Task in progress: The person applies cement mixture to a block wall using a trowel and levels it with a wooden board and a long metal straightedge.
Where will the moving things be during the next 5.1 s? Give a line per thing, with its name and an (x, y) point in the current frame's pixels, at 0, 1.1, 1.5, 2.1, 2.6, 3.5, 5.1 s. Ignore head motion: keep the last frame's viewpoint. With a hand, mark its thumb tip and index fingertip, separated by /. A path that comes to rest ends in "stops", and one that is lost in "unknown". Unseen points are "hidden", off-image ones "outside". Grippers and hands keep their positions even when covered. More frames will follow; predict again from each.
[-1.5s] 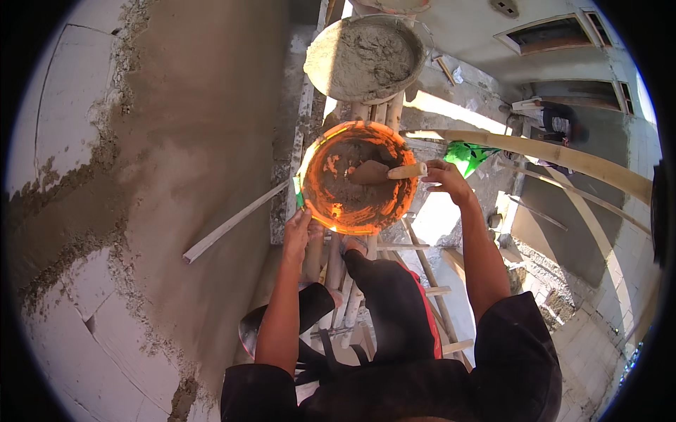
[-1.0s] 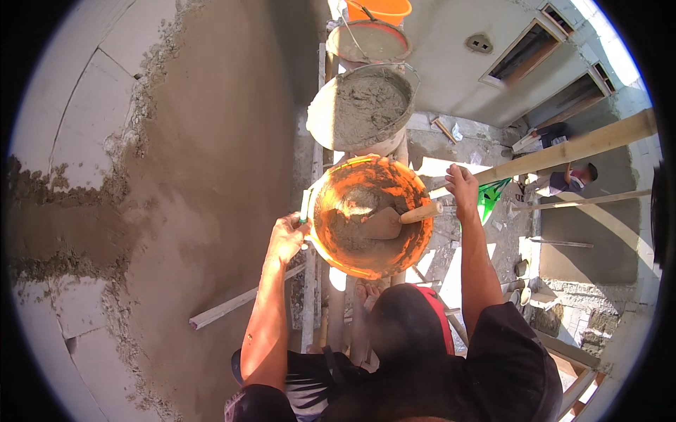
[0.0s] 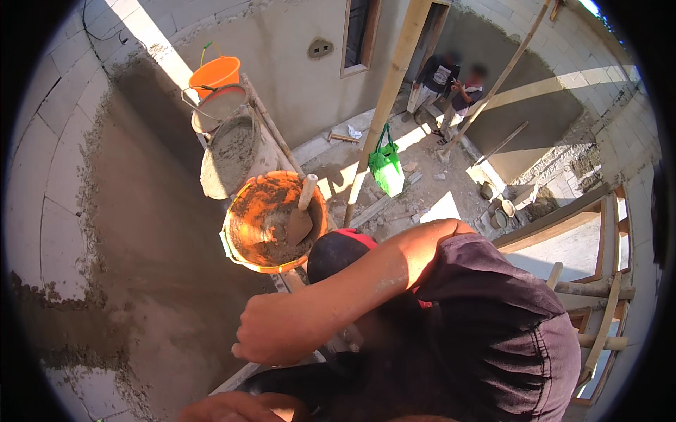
grey bucket full of cement: (232, 156) (232, 156) (240, 159) (252, 158) (266, 151) (265, 141) (265, 141)
wooden plastering float: hidden hidden hidden hidden hidden (342, 96) (136, 107)
left hand: outside outside/(172, 408) (212, 327)/(219, 322) (215, 184)/(226, 189) (223, 162)/(223, 164) (229, 347)/(230, 349) (154, 247)/(80, 272)
right hand: (273, 348)/(254, 333) (229, 139)/(230, 130) (251, 117)/(265, 118) (279, 122)/(288, 116) (308, 140)/(315, 135) (359, 147)/(365, 144) unknown

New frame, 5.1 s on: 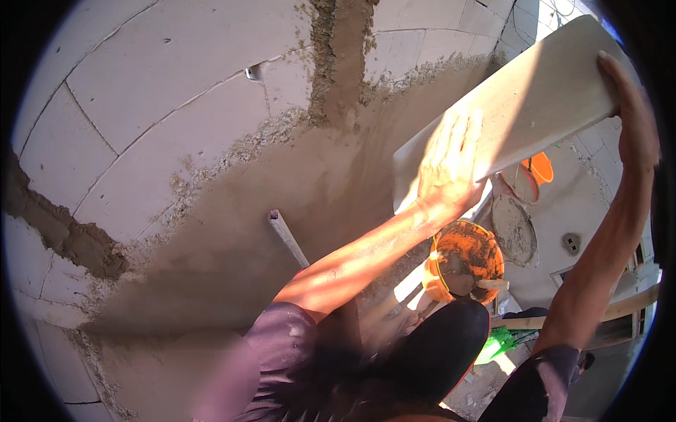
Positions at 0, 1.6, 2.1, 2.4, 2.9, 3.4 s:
wooden plastering float: (512, 111) (336, 152) (348, 137) (349, 140) (331, 111) (300, 134)
right hand: (596, 54)/(594, 57) (340, 149)/(348, 154) (353, 131)/(362, 136) (348, 136)/(358, 141) (333, 127)/(343, 129) (314, 154)/(327, 149)

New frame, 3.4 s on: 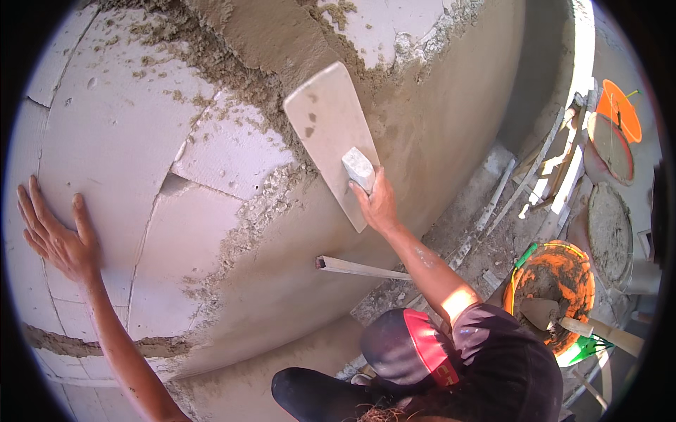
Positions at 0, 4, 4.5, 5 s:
wooden plastering float: (336, 142) (456, 124) (411, 174) (431, 181)
long metal straightedge: (363, 269) (363, 269) (363, 269) (390, 258)
right hand: (355, 176)/(370, 163) (457, 134)/(467, 130) (407, 193)/(421, 186) (432, 192)/(446, 184)

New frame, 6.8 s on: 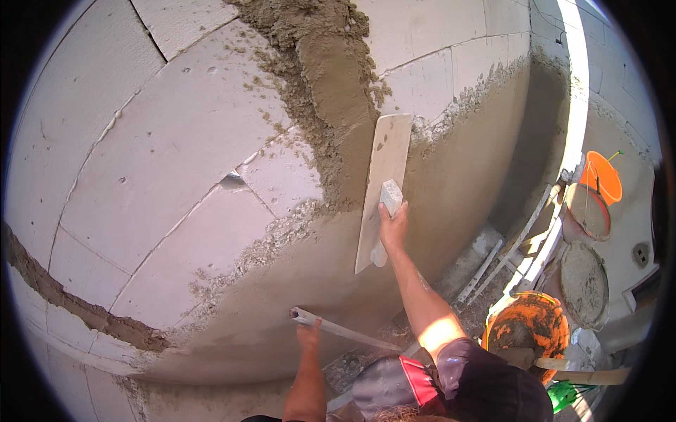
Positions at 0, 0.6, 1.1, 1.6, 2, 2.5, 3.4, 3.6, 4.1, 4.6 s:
wooden plastering float: (383, 192) (562, 297) (580, 294) (570, 289) (599, 304) stops
long metal straightedge: (343, 331) (334, 336) (349, 334) (352, 316) (332, 269) (280, 105) (317, 3) outside (335, 76) (341, 103)
left hand: (316, 322)/(297, 323) (312, 320)/(306, 328) (337, 316)/(328, 319) (349, 289)/(335, 293) (326, 219)/(309, 221) outside/(214, 19) (375, 99)/(333, 96) (358, 90)/(311, 82) (102, 166)/(61, 154) (105, 168)/(67, 152)
right hand: (371, 206)/(386, 202) (582, 220)/(585, 226) (590, 264)/(594, 265) (584, 256)/(595, 262) (458, 261)/(472, 223) (384, 292)/(396, 275) (365, 214)/(383, 182) (362, 221)/(378, 192) (349, 117)/(367, 99) (327, 33)/(348, 16)

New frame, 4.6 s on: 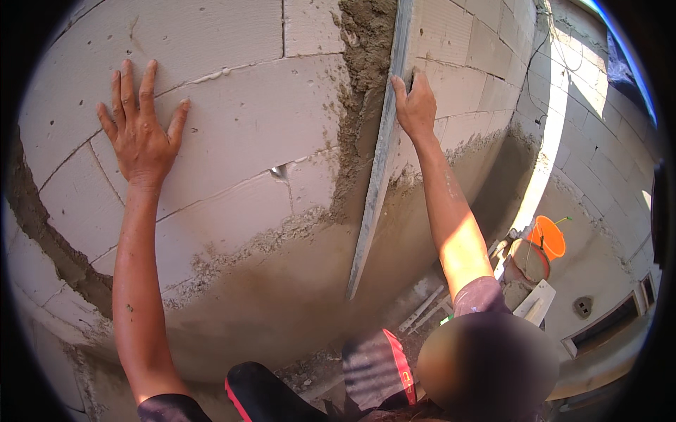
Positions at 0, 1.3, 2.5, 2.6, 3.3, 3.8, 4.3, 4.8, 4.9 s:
long metal straightedge: (384, 137) (385, 62) (390, 126) (388, 124) (389, 46) (387, 33) (398, 33) (408, 26) (407, 5)
right hand: (394, 83)/(410, 76) (384, 77)/(402, 60) (399, 31)/(417, 25) (399, 33)/(417, 26) (384, 49)/(403, 36) (380, 49)/(400, 31) (395, 13)/(414, 8) (402, 34)/(421, 26) (401, 20)/(419, 12)

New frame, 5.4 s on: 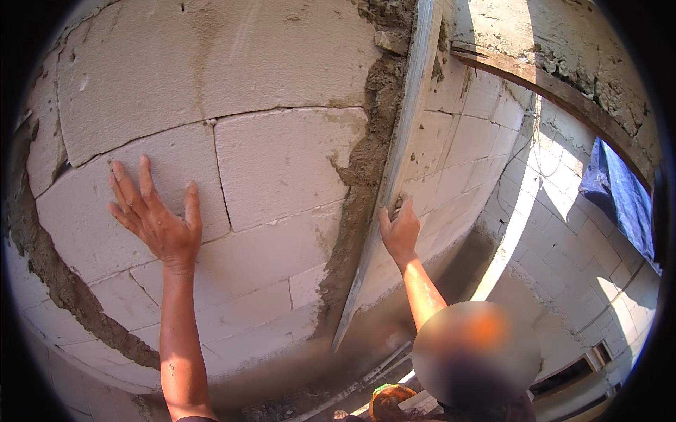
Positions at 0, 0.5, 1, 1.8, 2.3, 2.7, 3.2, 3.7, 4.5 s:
long metal straightedge: (394, 174) (407, 168) (413, 140) (380, 225) (378, 240) (395, 198) (393, 152) (400, 144) (391, 129)
left hand: (184, 183)/(147, 158) (191, 195)/(149, 168) (192, 195)/(154, 167) (189, 185)/(149, 162) (351, 332)/(360, 332) (345, 309)/(351, 301) (343, 302)/(350, 294) (347, 296)/(356, 289) (341, 295)/(348, 288)
right hand: (382, 209)/(400, 194) (388, 212)/(404, 201) (401, 167)/(419, 157) (406, 147)/(420, 150) (406, 144)/(416, 144) (389, 183)/(404, 183) (397, 154)/(411, 152) (405, 143)/(421, 141) (391, 151)/(408, 143)

